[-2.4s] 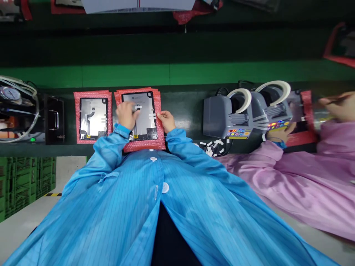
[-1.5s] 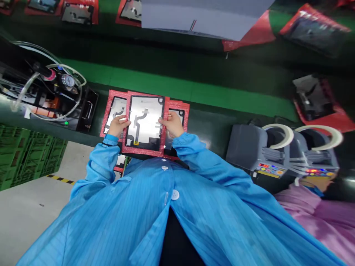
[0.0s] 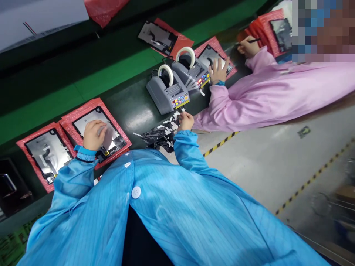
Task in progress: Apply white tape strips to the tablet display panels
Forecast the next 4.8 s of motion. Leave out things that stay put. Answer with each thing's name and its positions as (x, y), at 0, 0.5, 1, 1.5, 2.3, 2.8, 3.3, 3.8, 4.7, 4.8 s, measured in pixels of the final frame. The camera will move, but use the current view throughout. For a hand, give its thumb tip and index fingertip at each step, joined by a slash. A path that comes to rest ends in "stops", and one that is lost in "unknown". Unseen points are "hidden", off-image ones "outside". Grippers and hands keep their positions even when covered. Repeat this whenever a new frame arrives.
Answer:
tablet display panel on red bubble wrap: (103, 134) (103, 134) (103, 134) (103, 134) (103, 134) (103, 134) (103, 134) (103, 134) (96, 139) (76, 146)
white tape strip: hidden (178, 113) (141, 120) (115, 127) (116, 130) (116, 131) hidden hidden hidden hidden
white tape strip: (184, 111) (188, 107) (147, 107) (116, 112) (118, 117) (120, 119) (112, 125) (115, 127) hidden hidden
left hand: (106, 127)/(107, 127) (111, 127)/(113, 126) (128, 124)/(126, 122) (113, 128)/(112, 132) (112, 131)/(113, 133) (111, 131)/(109, 130) (108, 127)/(108, 130) (110, 129)/(111, 131) (80, 147)/(83, 147) (59, 157)/(63, 156)
right hand: (182, 111)/(182, 114) (179, 108)/(185, 109) (140, 122)/(148, 109) (113, 127)/(119, 113) (116, 129)/(117, 119) (115, 129)/(123, 120) (109, 125)/(115, 124) (116, 126)/(117, 127) (102, 128)/(109, 124) (86, 137)/(90, 131)

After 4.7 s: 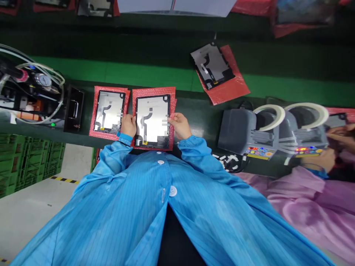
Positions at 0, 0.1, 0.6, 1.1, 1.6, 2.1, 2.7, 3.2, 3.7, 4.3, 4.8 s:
tablet display panel on red bubble wrap: (153, 121) (134, 115) (111, 110) stops
tablet display panel on red bubble wrap: (212, 66) (212, 66) (205, 53) (190, 67) (172, 85) (162, 108) (164, 121) (152, 120) stops
white tape strip: hidden hidden hidden hidden hidden hidden hidden hidden (250, 157) (191, 126) (150, 111)
left hand: (133, 117)/(134, 119) (115, 113)/(117, 114) (96, 108)/(95, 108) (130, 108)/(127, 107) (156, 85)/(160, 92) (139, 105)/(140, 108) (144, 113)/(142, 113) (136, 109)/(132, 113) (146, 114)/(147, 114) (148, 121)/(151, 117) (148, 124)/(151, 119)
right hand: (164, 116)/(171, 117) (145, 114)/(152, 111) (186, 74)/(186, 73) unknown

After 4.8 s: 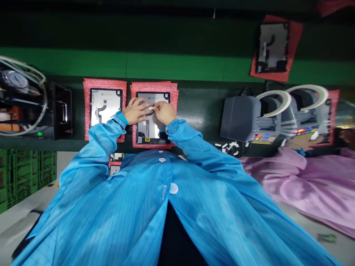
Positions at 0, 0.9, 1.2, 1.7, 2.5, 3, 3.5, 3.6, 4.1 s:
white tape strip: hidden hidden hidden (246, 141) (180, 121) (171, 118) (167, 121) (167, 121) hidden
white tape strip: hidden hidden (252, 142) (264, 145) (200, 109) (184, 107) (179, 110) (179, 110) (173, 113)
left hand: (150, 122)/(152, 115) (161, 112)/(163, 100) (169, 115)/(169, 106) (172, 121)/(171, 113) (179, 120)/(171, 124) (168, 116)/(162, 120) (166, 119)/(161, 122) (165, 120)/(161, 123) (165, 113)/(163, 115)
right hand: (155, 107)/(153, 109) (256, 142)/(245, 148) (251, 142)/(249, 145) (252, 140)/(257, 144) (184, 121)/(197, 113) (171, 116)/(183, 109) (169, 121)/(178, 112) (169, 121)/(177, 113) (172, 120)/(176, 116)

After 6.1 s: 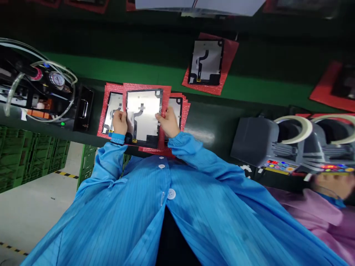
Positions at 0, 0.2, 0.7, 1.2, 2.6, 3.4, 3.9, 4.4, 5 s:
tablet display panel on red bubble wrap: (144, 117) (121, 112) (123, 110) stops
tablet display panel on red bubble wrap: (206, 62) (206, 62) (193, 60) (183, 55) (163, 121) stops
white tape strip: hidden hidden hidden hidden (252, 168) (164, 113) (164, 113) (167, 111) hidden
white tape strip: hidden hidden hidden hidden hidden hidden hidden (263, 167) (275, 171)
left hand: (123, 112)/(123, 115) (105, 107)/(105, 108) (112, 104)/(107, 102) (150, 98)/(150, 95) (147, 113)/(143, 115) (158, 121)/(163, 118) (158, 121)/(163, 115) (168, 115)/(171, 107) (180, 123)/(184, 119)
right hand: (151, 114)/(156, 108) (134, 108)/(136, 108) (195, 67)/(200, 69) (179, 63)/(186, 65) (263, 166)/(259, 170) (168, 113)/(165, 114) (167, 111)/(170, 112) (268, 168)/(254, 170) (273, 171)/(268, 172)

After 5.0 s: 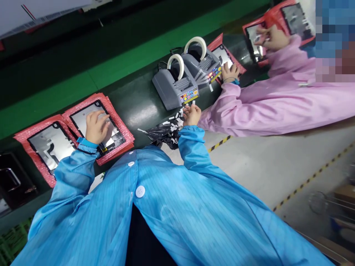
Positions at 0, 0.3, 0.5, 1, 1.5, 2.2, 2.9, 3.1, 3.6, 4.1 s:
white tape strip: hidden (183, 108) (186, 107) (120, 124) (112, 124) (116, 127) hidden hidden hidden hidden
white tape strip: (194, 103) (195, 103) (198, 103) (121, 109) (114, 110) (119, 113) (111, 121) (112, 122) (114, 123) hidden
left hand: (109, 122)/(110, 117) (111, 123)/(113, 118) (113, 122)/(115, 118) (119, 121)/(118, 126) (109, 125)/(108, 129) (112, 127)/(113, 131) (107, 122)/(108, 125) (107, 123)/(109, 126) (110, 124)/(111, 127) (86, 138)/(87, 140)
right hand: (193, 104)/(192, 107) (188, 104)/(193, 105) (189, 104)/(196, 105) (117, 124)/(125, 111) (109, 124)/(116, 111) (117, 124)/(118, 115) (113, 125)/(113, 123) (111, 122)/(116, 122) (115, 122)/(118, 122) (114, 122)/(120, 122)

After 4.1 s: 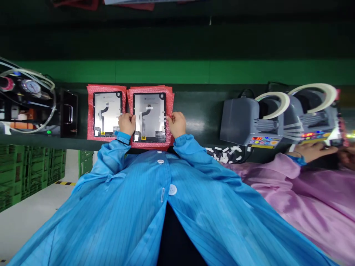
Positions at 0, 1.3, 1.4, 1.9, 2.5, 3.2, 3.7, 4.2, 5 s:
tablet display panel on red bubble wrap: (149, 117) (107, 106) stops
white tape strip: (149, 108) (109, 102) (109, 102) hidden hidden hidden hidden hidden hidden
white tape strip: hidden hidden (247, 145) (205, 125) (163, 105) (151, 107) (152, 106) hidden hidden
left hand: (133, 115)/(132, 117) (143, 108)/(143, 107) (146, 108)/(147, 106) (145, 116)/(148, 110) (144, 121)/(151, 111) (146, 121)/(152, 113) (146, 121)/(152, 112) (152, 113)/(153, 105) (175, 119)/(180, 114)
right hand: (165, 116)/(170, 119) (241, 147)/(238, 150) (248, 147)/(244, 149) (208, 127)/(207, 131) (158, 105)/(159, 107) (153, 107)/(153, 108) (152, 106)/(158, 106) (242, 141)/(232, 150) unknown

